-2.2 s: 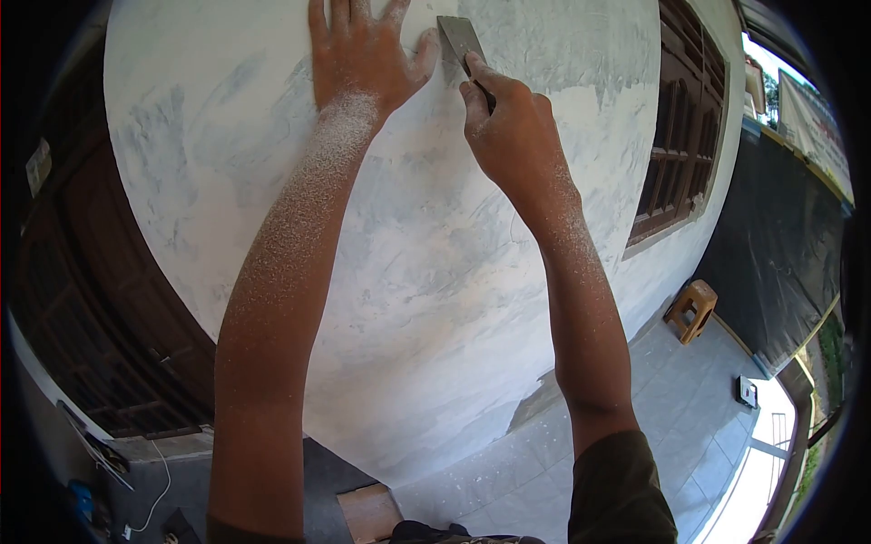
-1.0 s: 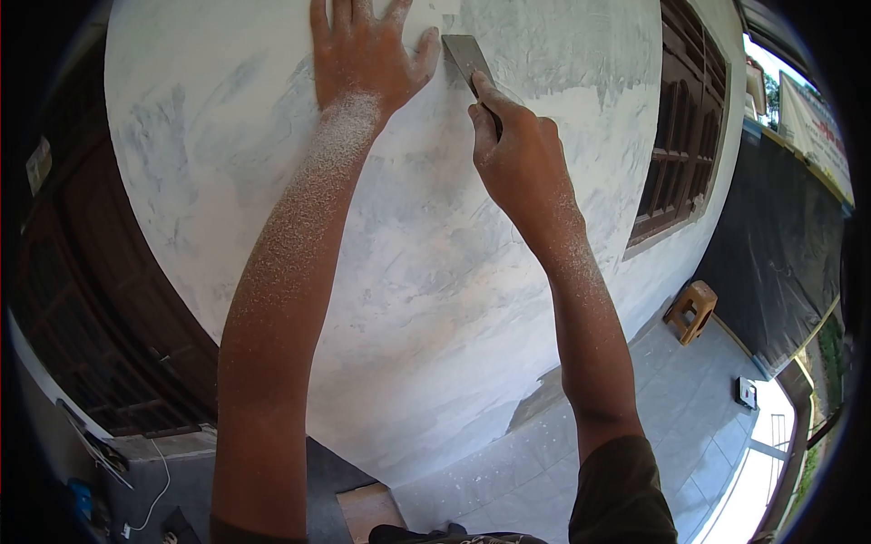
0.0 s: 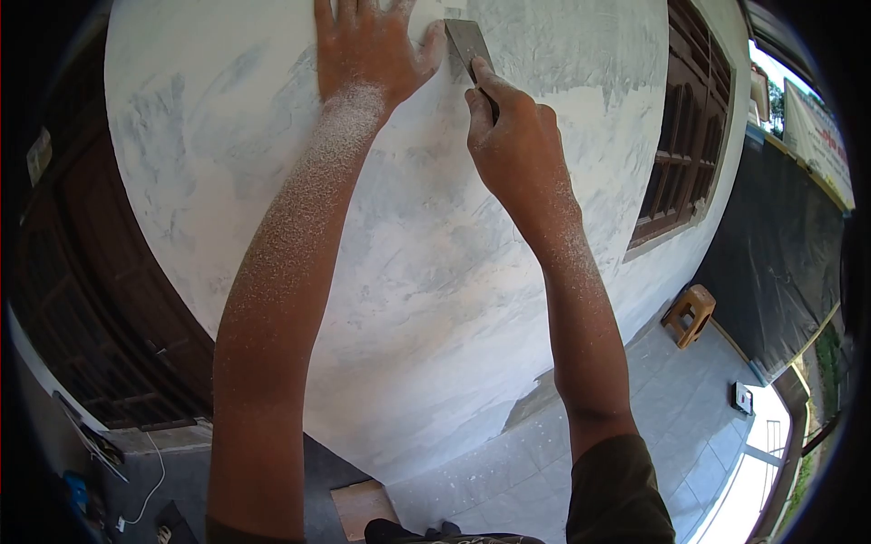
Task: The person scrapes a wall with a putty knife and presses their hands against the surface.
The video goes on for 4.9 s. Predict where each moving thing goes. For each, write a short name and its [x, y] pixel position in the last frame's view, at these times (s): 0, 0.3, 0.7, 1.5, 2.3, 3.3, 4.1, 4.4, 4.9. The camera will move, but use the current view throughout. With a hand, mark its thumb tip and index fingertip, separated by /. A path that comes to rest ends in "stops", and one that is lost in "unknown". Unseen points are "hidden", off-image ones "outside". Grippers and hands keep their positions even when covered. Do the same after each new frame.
metal putty knife: [475, 58] [477, 59] [476, 53] [475, 54] [477, 43] [476, 37] [475, 57] [476, 57] [479, 38]
right hand: [477, 92]/[477, 74] [482, 92]/[481, 74] [481, 91]/[480, 71] [478, 92]/[480, 72] [480, 85]/[479, 64] [479, 79]/[483, 55] [475, 92]/[476, 70] [478, 90]/[478, 65] [481, 78]/[478, 58]

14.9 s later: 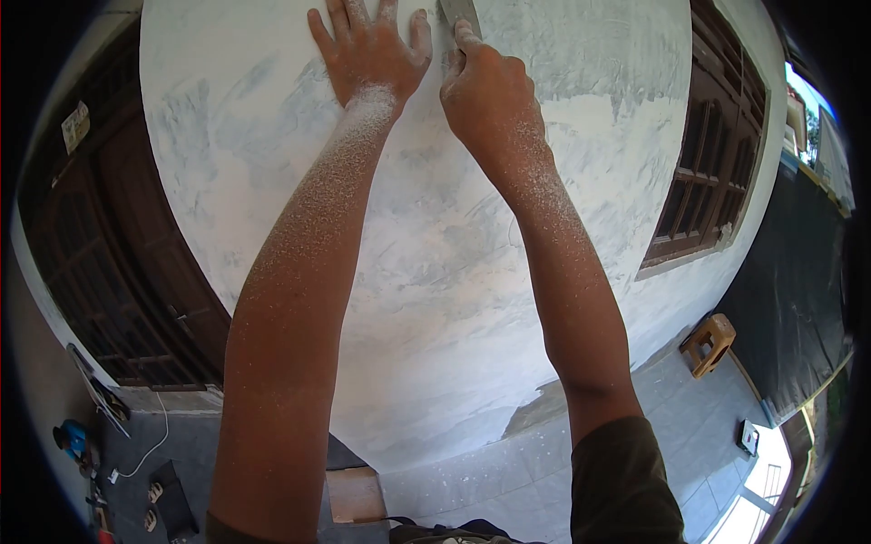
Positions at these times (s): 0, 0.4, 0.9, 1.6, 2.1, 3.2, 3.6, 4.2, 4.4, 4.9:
right hand: [460, 66]/[466, 41] [452, 78]/[466, 41] [449, 53]/[452, 28] [491, 26]/outside [486, 31]/outside [488, 36]/outside stops

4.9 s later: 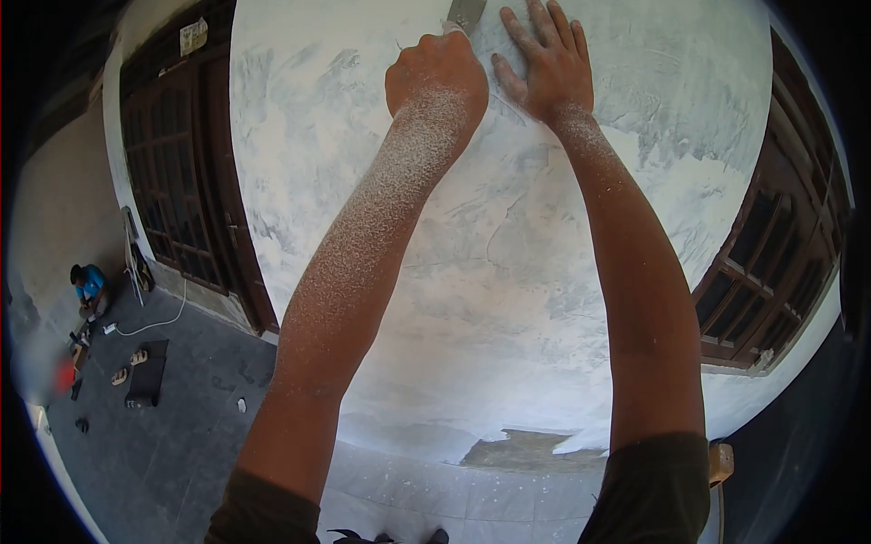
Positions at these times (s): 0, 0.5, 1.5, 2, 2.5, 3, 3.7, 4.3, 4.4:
left hand: [460, 63]/[445, 42] [459, 78]/[442, 60] [461, 73]/[443, 56] [458, 66]/[443, 56] [460, 67]/[441, 54] [460, 60]/[446, 42] [461, 62]/[448, 40] [464, 70]/[446, 61] [462, 60]/[446, 49]

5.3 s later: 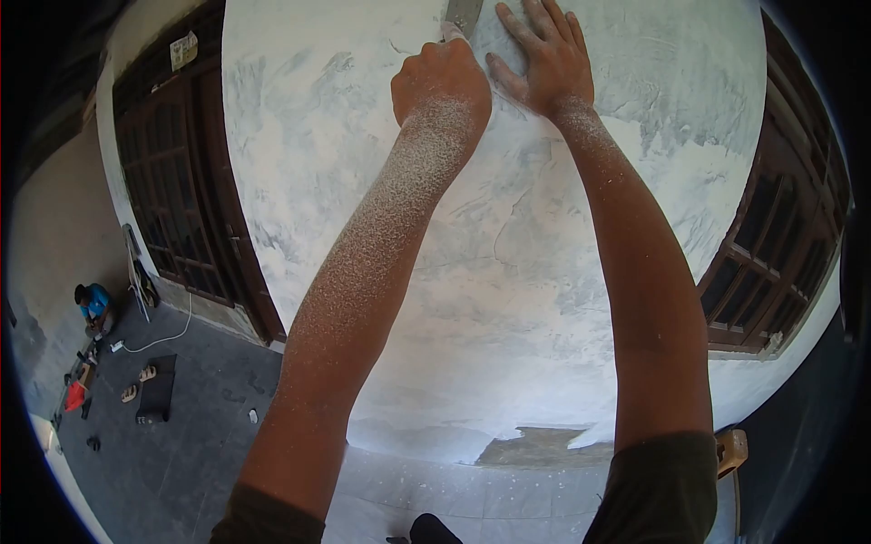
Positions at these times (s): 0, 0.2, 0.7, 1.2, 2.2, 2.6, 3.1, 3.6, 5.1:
metal putty knife: [459, 22] [458, 14] [459, 14] [456, 16] [456, 13] [455, 20] [456, 3] [457, 17] [458, 6]
left hand: [462, 71]/[445, 53] [466, 66]/[448, 47] [463, 61]/[445, 36] [460, 62]/[443, 39] [460, 58]/[440, 37] [456, 64]/[440, 40] [459, 44]/[442, 29] [457, 57]/[440, 37] [467, 53]/[443, 41]

